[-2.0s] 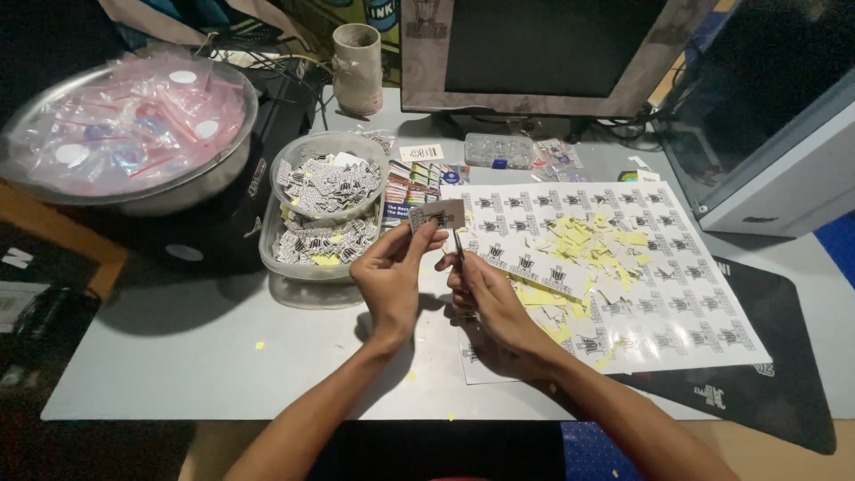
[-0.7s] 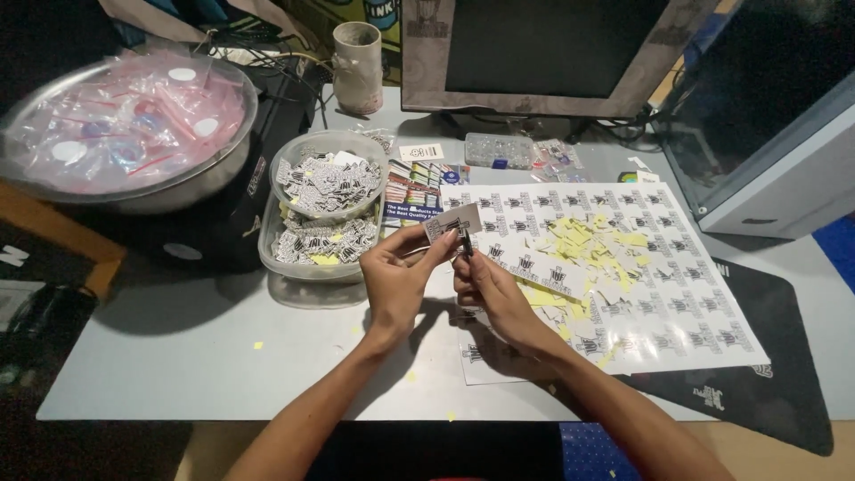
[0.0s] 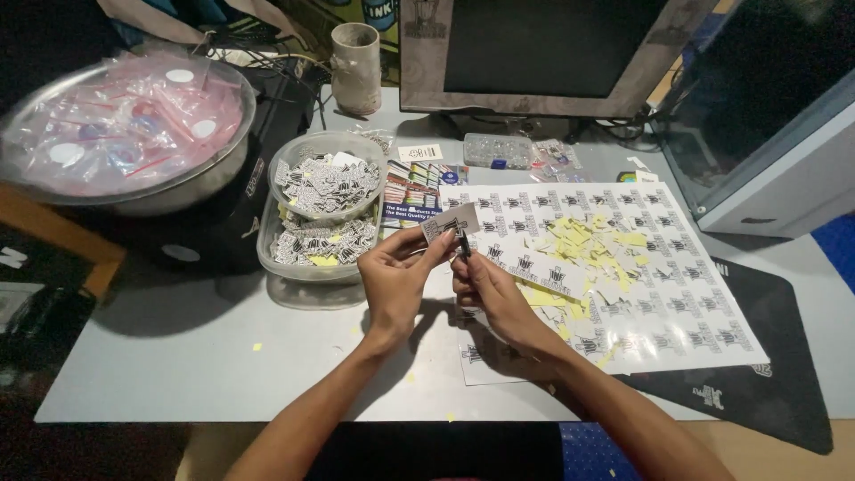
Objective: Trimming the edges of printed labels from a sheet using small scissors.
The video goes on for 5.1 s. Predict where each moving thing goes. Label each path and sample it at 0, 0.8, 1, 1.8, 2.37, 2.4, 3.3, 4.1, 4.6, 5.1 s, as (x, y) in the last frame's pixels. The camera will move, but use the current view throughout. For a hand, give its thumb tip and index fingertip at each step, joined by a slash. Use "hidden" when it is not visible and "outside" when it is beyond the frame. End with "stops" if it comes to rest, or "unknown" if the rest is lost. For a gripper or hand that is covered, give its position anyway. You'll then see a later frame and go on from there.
small printed label: (450, 223) (449, 224) (449, 222) (450, 224) (450, 224) (450, 224) (467, 244) (479, 264) (453, 241) (458, 245)
small black scissors: (464, 246) (464, 247) (464, 245) (463, 246) (463, 246) (463, 246) (520, 230) (516, 238) (469, 258) (472, 253)
left hand: (448, 235)/(436, 226) (449, 237)/(436, 227) (449, 236)/(437, 225) (452, 236)/(437, 227) (449, 237)/(436, 228) (449, 237)/(436, 228) (480, 257)/(461, 222) (477, 253)/(473, 238) (446, 230)/(440, 218) (453, 233)/(448, 221)
right hand: (471, 256)/(456, 280) (470, 260)/(457, 282) (472, 260)/(457, 281) (471, 259)/(457, 282) (470, 257)/(457, 281) (470, 257)/(457, 281) (495, 243)/(480, 242) (492, 243)/(477, 242) (481, 254)/(458, 238) (481, 252)/(452, 241)

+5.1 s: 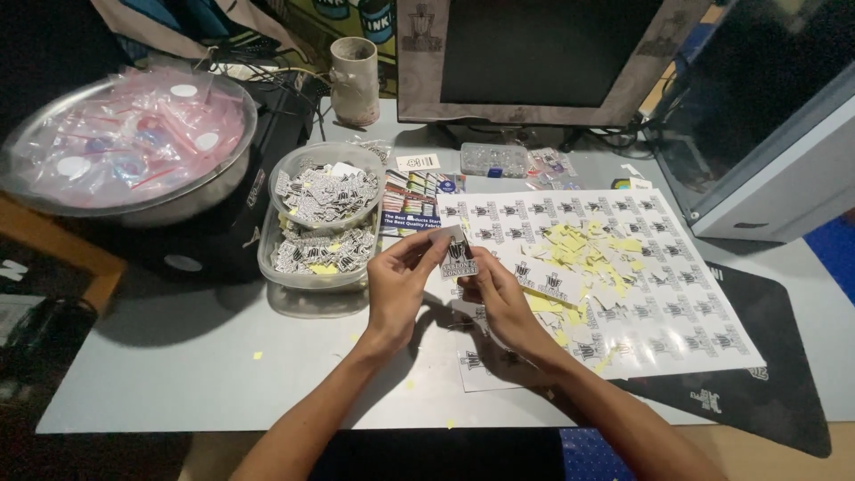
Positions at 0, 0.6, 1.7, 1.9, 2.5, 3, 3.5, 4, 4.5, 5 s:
left hand: (450, 239)/(445, 228) (461, 249)/(452, 233) (465, 253)/(457, 237) (464, 254)/(456, 237) (464, 253)/(453, 232) (460, 253)/(449, 237) (463, 250)/(448, 226) stops
right hand: (478, 258)/(450, 248) (477, 266)/(447, 259) (470, 281)/(449, 255) (472, 283)/(450, 258) (473, 276)/(454, 254) (478, 268)/(454, 248) (478, 266)/(453, 246) (472, 275)/(447, 261) (466, 272)/(442, 287) (473, 259)/(458, 281)

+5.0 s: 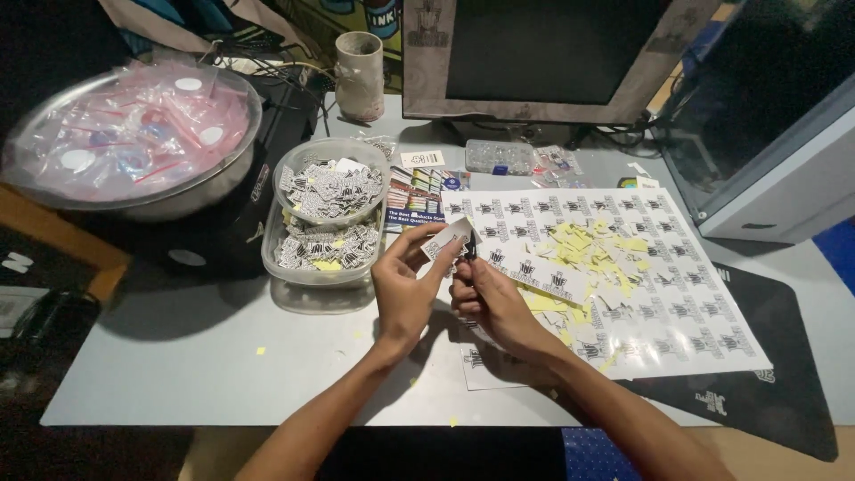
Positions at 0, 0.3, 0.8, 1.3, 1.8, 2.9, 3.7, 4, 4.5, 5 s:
left hand: (462, 245)/(445, 225) (458, 247)/(438, 223) (457, 250)/(437, 226) (457, 249)/(436, 221) (451, 246)/(428, 218) (451, 243)/(425, 214) (459, 246)/(446, 222) (454, 242)/(429, 200) (450, 244)/(423, 198) (458, 246)/(436, 207)

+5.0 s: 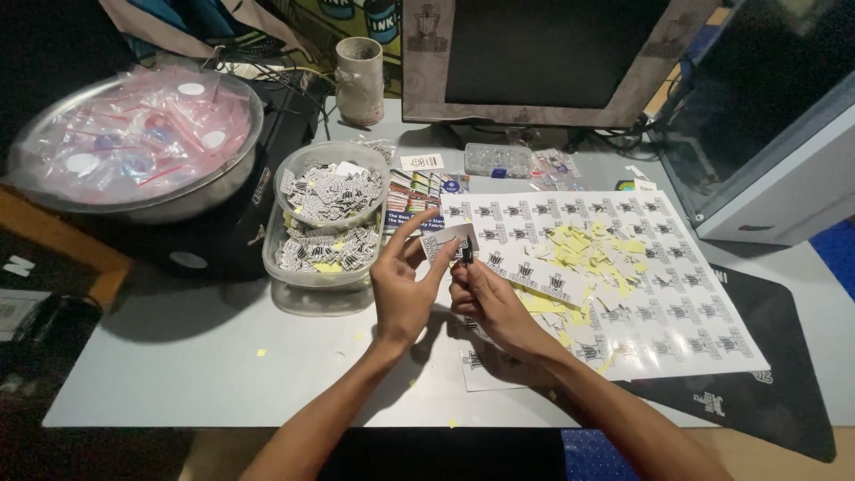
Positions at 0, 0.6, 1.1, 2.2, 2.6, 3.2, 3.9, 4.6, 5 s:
left hand: (457, 247)/(435, 209) (459, 249)/(445, 227) (460, 251)/(446, 227) (448, 243)/(426, 211) (452, 245)/(437, 220) (452, 247)/(437, 221) (443, 241)/(418, 212) (455, 246)/(427, 221) (457, 247)/(433, 227)
right hand: (471, 265)/(451, 284) (476, 269)/(445, 268) (474, 268)/(446, 269) (467, 266)/(453, 292) (469, 265)/(458, 288) (469, 267)/(457, 287) (460, 274)/(440, 291) (468, 268)/(456, 287) (468, 267)/(456, 286)

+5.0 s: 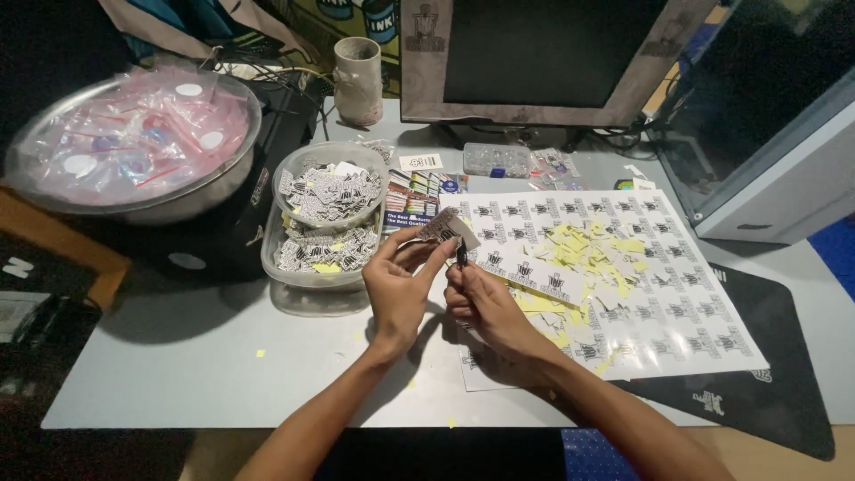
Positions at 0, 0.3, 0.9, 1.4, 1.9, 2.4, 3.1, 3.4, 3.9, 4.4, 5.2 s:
small printed label: (449, 231) (450, 231) (452, 231) (462, 231) (461, 232) (461, 232) (456, 228) (456, 228) (454, 227) (454, 228) (432, 219)
left hand: (455, 247)/(431, 227) (456, 247)/(428, 226) (456, 248)/(427, 227) (455, 245)/(443, 233) (458, 246)/(443, 235) (457, 245)/(444, 234) (453, 242)/(440, 230) (451, 241)/(438, 231) (449, 240)/(436, 230) (450, 241)/(437, 231) (429, 233)/(413, 214)

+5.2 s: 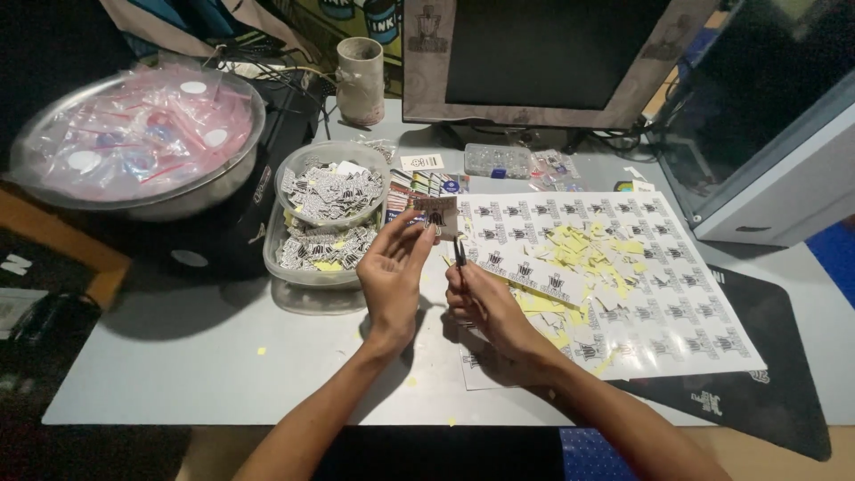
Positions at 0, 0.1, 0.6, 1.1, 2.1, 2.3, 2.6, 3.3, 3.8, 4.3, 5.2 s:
small printed label: (436, 218) (442, 220) (462, 247) (463, 256) (438, 235) (453, 245) (460, 249) stops
small black scissors: (460, 254) (479, 249) (512, 244) (515, 250) (462, 256) (469, 259) stops
left hand: (432, 232)/(417, 213) (439, 233)/(428, 216) (470, 253)/(466, 243) (468, 244)/(472, 241) (436, 233)/(428, 221) (452, 239)/(442, 225) (461, 246)/(452, 232) stops
right hand: (466, 268)/(452, 285) (474, 266)/(458, 272) (487, 253)/(480, 238) (489, 256)/(478, 247) (475, 266)/(438, 280) (477, 263)/(441, 281) (480, 264)/(451, 281) (478, 263)/(458, 287) stops

